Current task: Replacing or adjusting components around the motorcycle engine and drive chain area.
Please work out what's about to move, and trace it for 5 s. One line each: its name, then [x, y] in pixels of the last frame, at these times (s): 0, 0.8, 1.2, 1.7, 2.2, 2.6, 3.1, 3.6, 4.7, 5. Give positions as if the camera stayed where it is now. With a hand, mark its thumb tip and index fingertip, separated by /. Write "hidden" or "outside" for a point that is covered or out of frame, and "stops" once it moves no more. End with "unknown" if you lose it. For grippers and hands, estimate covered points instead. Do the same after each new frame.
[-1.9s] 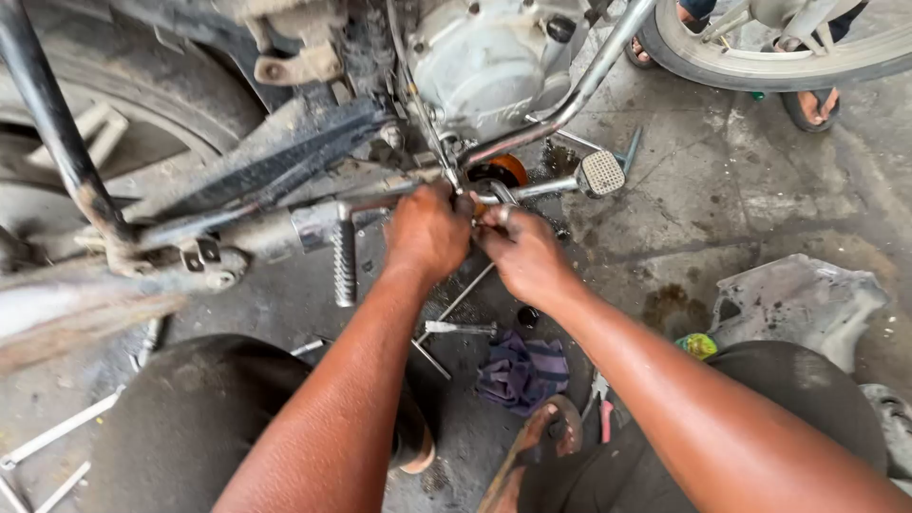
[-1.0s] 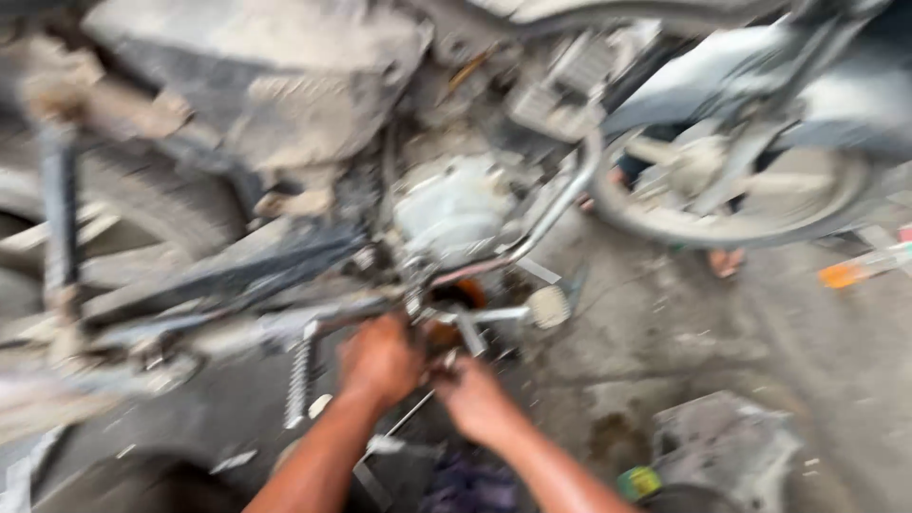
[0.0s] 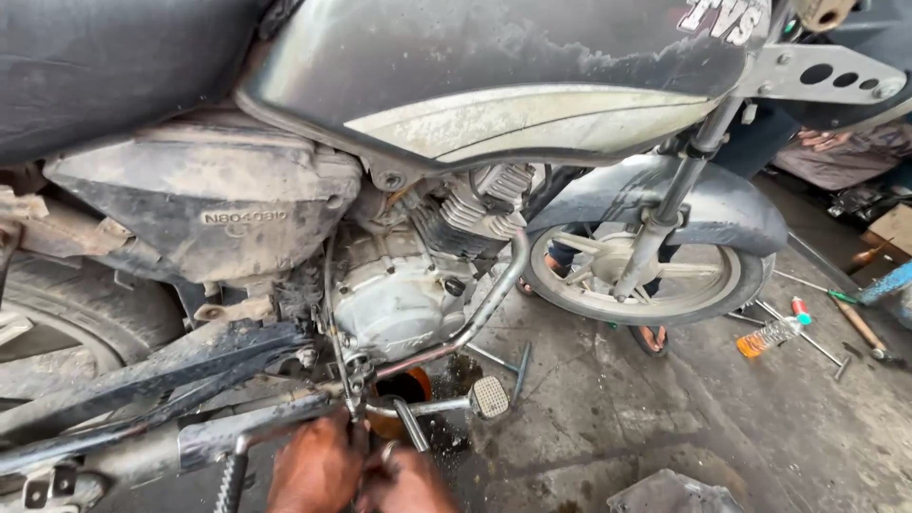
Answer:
left hand: [362, 423]/[346, 424] [361, 422]/[346, 420] [362, 421]/[347, 427] [368, 427]/[351, 435] [372, 433]/[356, 439] [373, 435]/[359, 437] [375, 434]/[359, 434] [375, 434]/[361, 440] stops
right hand: [374, 479]/[364, 477] [376, 483]/[364, 474] [367, 485]/[355, 474] [372, 490]/[356, 482] [377, 486]/[372, 492] [386, 475]/[372, 465] [389, 478]/[376, 474] [384, 472]/[374, 474] stops

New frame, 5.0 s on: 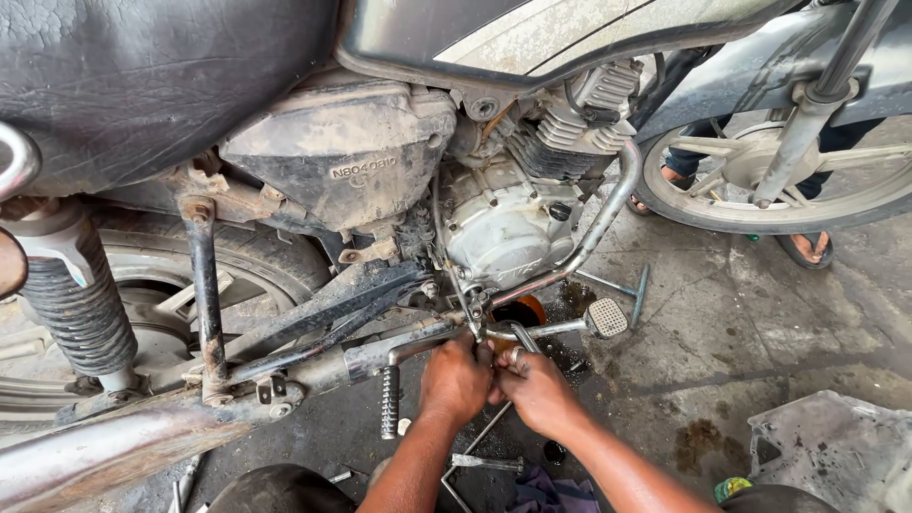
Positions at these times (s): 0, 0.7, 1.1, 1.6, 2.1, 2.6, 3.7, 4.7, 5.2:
clutch cable with metal adjuster: [460, 294] [429, 297] [445, 304] [430, 316] [436, 310] [440, 304] [434, 306] [440, 305] [437, 297]
left hand: [487, 343]/[478, 355] [471, 341]/[448, 349] [429, 260]/[411, 261] [433, 309]/[407, 298] [452, 320]/[441, 324] [460, 322]/[445, 334] stops
right hand: [500, 376]/[492, 381] [487, 375]/[476, 365] [485, 373]/[487, 376] [480, 385]/[479, 388] [466, 403]/[468, 405] [467, 391]/[473, 395] [469, 390]/[474, 387] [473, 393]/[477, 390] [473, 383]/[477, 379]

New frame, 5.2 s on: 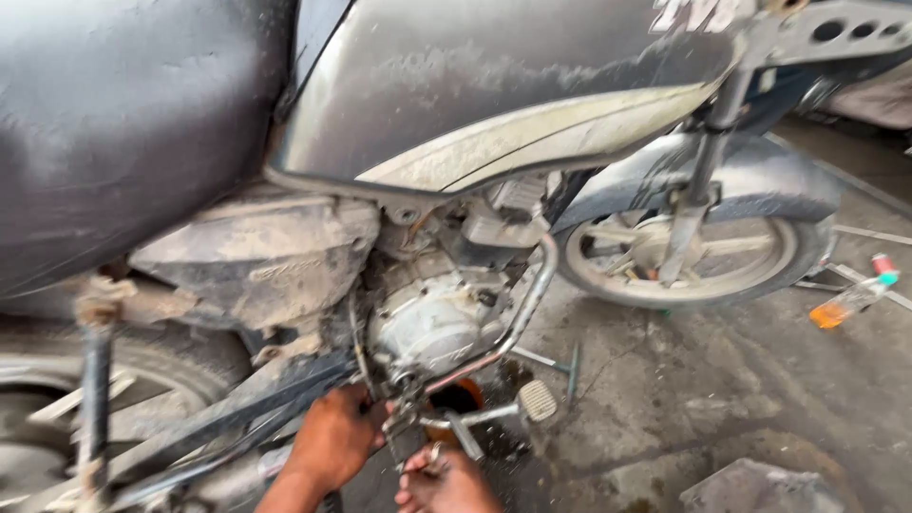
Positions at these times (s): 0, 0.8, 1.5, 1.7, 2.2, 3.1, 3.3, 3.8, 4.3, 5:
clutch cable with metal adjuster: [370, 388] [382, 387] [403, 356] [386, 337] [394, 308] [387, 306] [381, 304] stops
left hand: [390, 410]/[375, 430] [399, 410]/[385, 426] [421, 403]/[402, 401] [396, 344]/[379, 344] [380, 322]/[383, 307] [389, 326]/[392, 328] [386, 325]/[389, 324] [391, 308]/[383, 321] stops
right hand: [411, 476]/[414, 471] [429, 477]/[425, 478] [413, 430]/[415, 426] [406, 399]/[419, 409] [393, 303]/[395, 312] [387, 272]/[396, 278] [374, 297]/[384, 304] [377, 286]/[375, 286] [384, 287]/[385, 286] [382, 287]/[388, 289]

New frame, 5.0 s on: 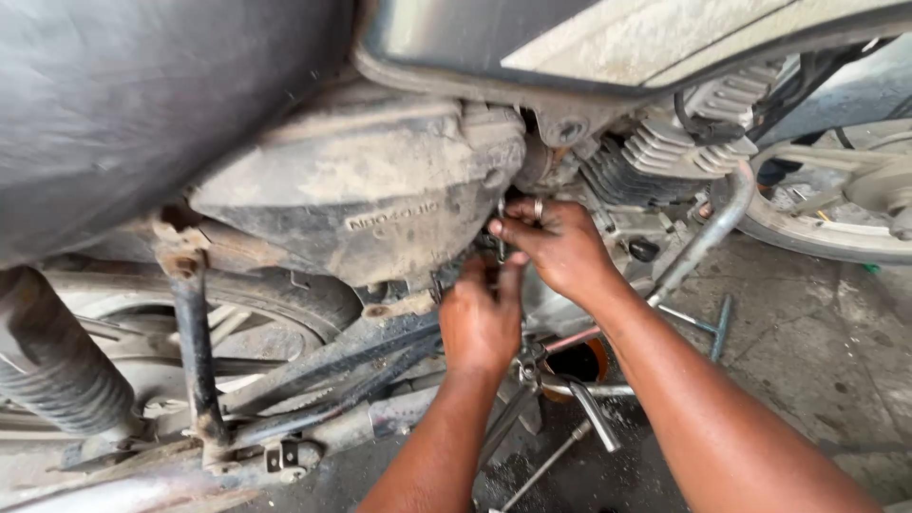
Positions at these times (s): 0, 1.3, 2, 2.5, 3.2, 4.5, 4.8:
left hand: [516, 254]/[497, 268] [505, 270]/[505, 272] [505, 280]/[500, 274] [508, 298]/[501, 265] [498, 301]/[498, 269] [513, 297]/[504, 264] [508, 295]/[502, 263]
right hand: [499, 229]/[504, 231] [506, 211]/[505, 203] [501, 224]/[506, 228] [512, 282]/[515, 269] [513, 269]/[518, 255] [517, 263]/[521, 254] [518, 262]/[524, 251]

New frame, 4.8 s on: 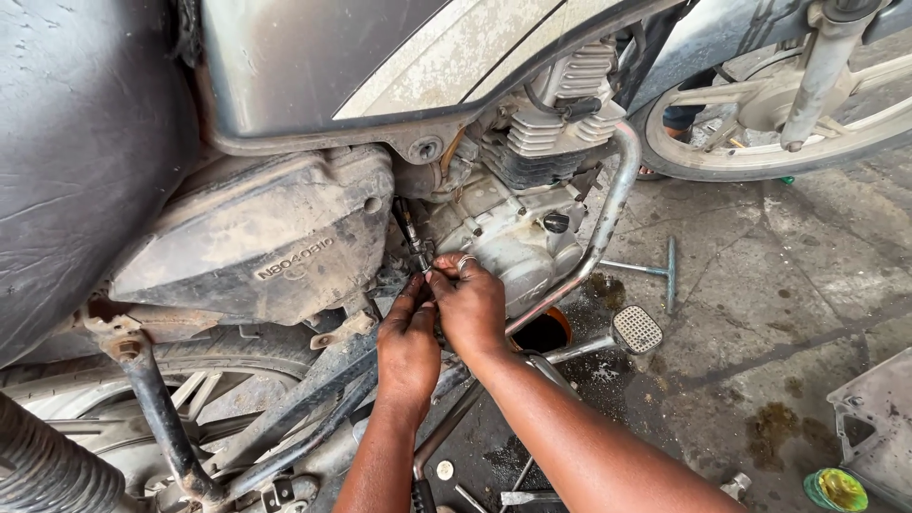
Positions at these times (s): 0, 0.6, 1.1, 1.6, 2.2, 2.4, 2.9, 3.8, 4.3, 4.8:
clutch cable with metal adjuster: [425, 265] [423, 264] [423, 266] [417, 274] [418, 277] [419, 272] [418, 273] [413, 282] [411, 276] [412, 273]
left hand: [426, 304]/[420, 277] [429, 308]/[420, 278] [429, 309]/[426, 282] [424, 319]/[420, 290] [416, 317]/[412, 293] [417, 316]/[411, 293] [415, 314]/[411, 293] [419, 313]/[415, 298] [422, 305]/[413, 304] [418, 303]/[408, 306]
right hand: [431, 272]/[437, 262] [432, 269]/[436, 263] [428, 267]/[443, 262] [432, 261]/[436, 264] [417, 269]/[434, 266] [416, 276]/[437, 270] [416, 278]/[438, 265] [420, 266]/[435, 247] [413, 272]/[419, 235] [408, 296]/[416, 241]

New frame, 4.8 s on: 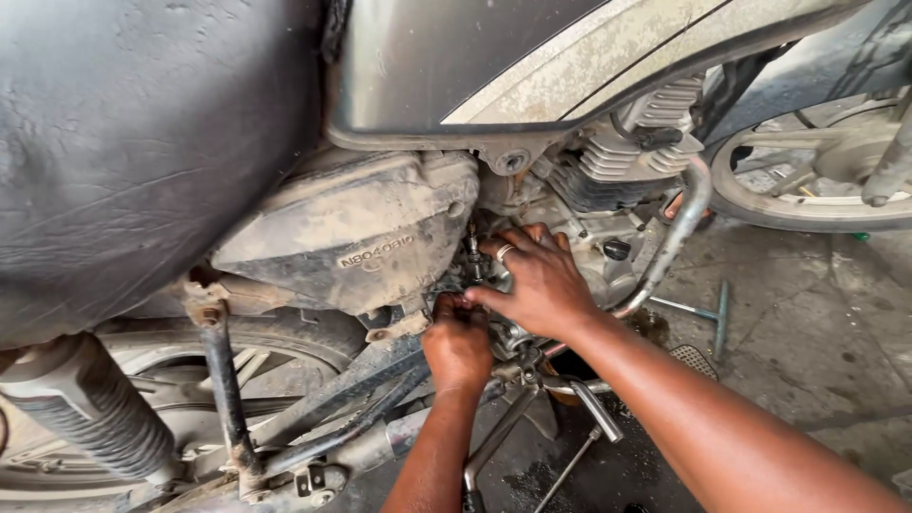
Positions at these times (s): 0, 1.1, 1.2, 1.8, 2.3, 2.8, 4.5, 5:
right hand: [471, 296]/[483, 243] [474, 290]/[487, 248] [475, 283]/[486, 244] [466, 292]/[485, 247] [468, 287]/[481, 243] [471, 277]/[481, 240] [675, 435]/[686, 414] [708, 501]/[723, 482]

